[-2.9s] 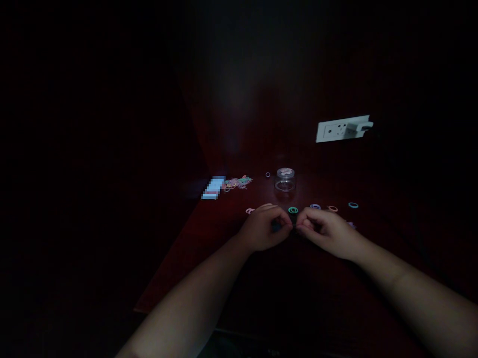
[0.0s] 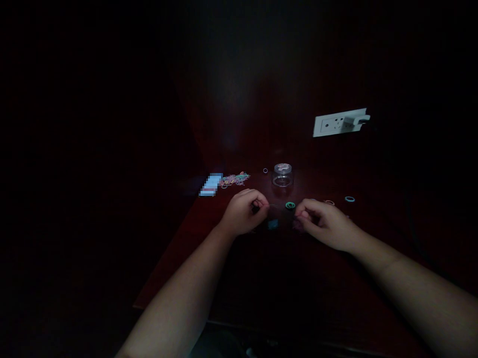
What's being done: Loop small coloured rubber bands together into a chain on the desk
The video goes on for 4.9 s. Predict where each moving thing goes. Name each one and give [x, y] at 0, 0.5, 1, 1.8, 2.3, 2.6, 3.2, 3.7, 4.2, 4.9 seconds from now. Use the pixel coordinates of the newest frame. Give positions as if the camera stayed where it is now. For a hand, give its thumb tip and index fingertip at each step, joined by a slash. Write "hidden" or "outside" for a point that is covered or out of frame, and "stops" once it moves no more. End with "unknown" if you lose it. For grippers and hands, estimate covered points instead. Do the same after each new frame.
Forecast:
small yellow rubber band: [288, 218] [285, 218] [286, 219] [259, 224] [245, 227] [247, 226] hidden hidden hidden hidden
left hand: [268, 207]/[267, 209] [277, 217]/[276, 218] [281, 220]/[280, 221] [267, 213]/[268, 214] [241, 227]/[241, 227] [244, 227]/[244, 226] [230, 207]/[233, 204] [236, 196]/[239, 190] [242, 192]/[243, 184] [237, 190]/[238, 188]

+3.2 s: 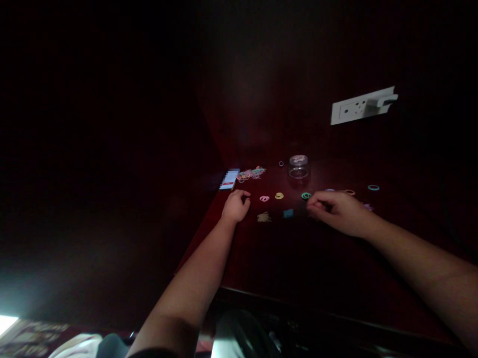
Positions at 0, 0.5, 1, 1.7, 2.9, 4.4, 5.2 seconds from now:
left hand: [248, 199]/[250, 196] [253, 189]/[255, 184] [258, 185]/[259, 178] [253, 183]/[254, 182] [251, 179]/[253, 180] [303, 210]/[307, 210] [300, 212]/[301, 212]

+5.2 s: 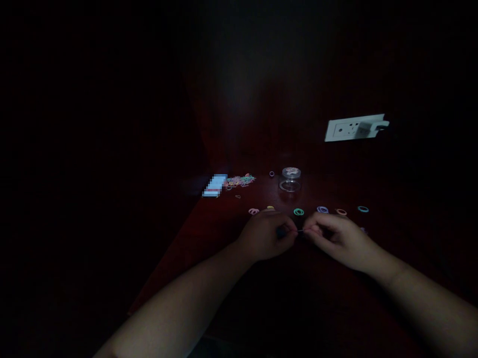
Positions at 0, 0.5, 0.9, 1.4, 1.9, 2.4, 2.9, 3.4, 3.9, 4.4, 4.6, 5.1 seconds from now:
small purple rubber band: [301, 232] [299, 228] [300, 229] [301, 231] [299, 230] [300, 232] [299, 232] [301, 231] [300, 230] [315, 228] [342, 223] hidden
left hand: [295, 233]/[296, 233] [292, 232]/[290, 227] [295, 231]/[293, 232] [298, 233]/[296, 232] [298, 236]/[295, 229] [295, 233]/[294, 234] [294, 233]/[292, 233] [290, 234]/[289, 232] [297, 237]/[295, 231] [286, 228]/[284, 229] [257, 205]/[257, 202] [235, 202]/[238, 194]
right hand: [305, 232]/[308, 238] [306, 230]/[310, 235] [306, 230]/[308, 236] [305, 231]/[306, 236] [305, 231]/[307, 237] [304, 232]/[307, 237] [305, 232]/[309, 238] [307, 231]/[310, 238] [307, 231]/[310, 236] [320, 228]/[324, 233] [344, 221]/[349, 224] [357, 230]/[362, 231]

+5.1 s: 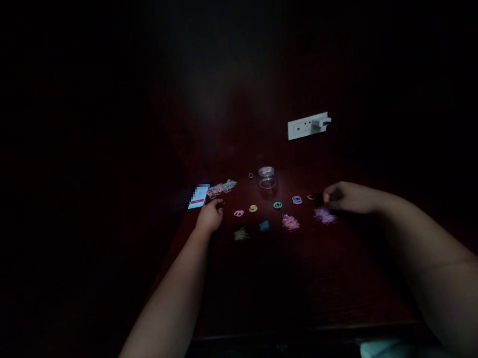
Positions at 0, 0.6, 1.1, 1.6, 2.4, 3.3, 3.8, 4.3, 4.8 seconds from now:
left hand: [221, 209]/[222, 201] [220, 208]/[224, 203] [224, 203]/[226, 200] [274, 225]/[279, 225] [275, 226]/[280, 224] [276, 224]/[276, 227] stops
right hand: [325, 209]/[328, 208] [307, 197]/[313, 198] [297, 201]/[305, 206] [278, 222]/[288, 227] [282, 224]/[294, 226] [282, 227]/[286, 227] [283, 223]/[286, 228] [283, 221]/[289, 225] [282, 226]/[287, 228]

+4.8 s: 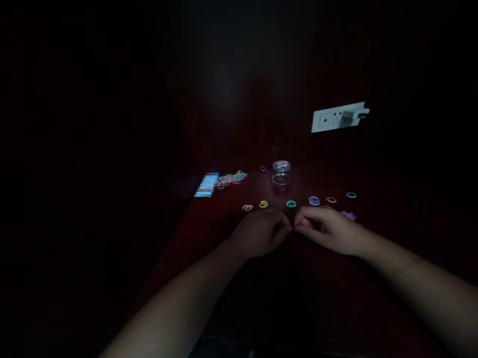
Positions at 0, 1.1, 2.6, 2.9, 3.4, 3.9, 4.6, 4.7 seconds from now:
small yellow rubber band: [293, 230] [294, 229] [252, 219] [246, 226] hidden hidden hidden hidden
left hand: [290, 230]/[288, 230] [290, 231]/[289, 230] [249, 220]/[251, 222] [240, 227]/[244, 226] [239, 229]/[244, 228] [228, 203]/[231, 202] [236, 192]/[238, 186] [237, 190]/[238, 184]

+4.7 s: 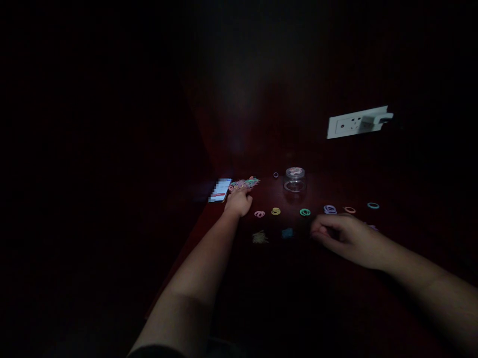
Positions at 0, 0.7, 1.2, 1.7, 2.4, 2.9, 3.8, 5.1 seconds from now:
small pink rubber band: hidden hidden hidden [257, 196] [309, 224] stops
left hand: [249, 196]/[251, 190] [247, 194]/[248, 190] [247, 193]/[249, 191] [254, 200]/[254, 200] [301, 222]/[298, 222] [305, 224]/[302, 223] [306, 226]/[308, 223] [305, 224]/[307, 223]
right hand: [313, 237]/[317, 242] [312, 235]/[316, 241] [327, 211]/[330, 217] [351, 194]/[348, 201] [335, 202]/[333, 207] [315, 225]/[314, 228] [316, 226]/[318, 231] [317, 224]/[320, 230]

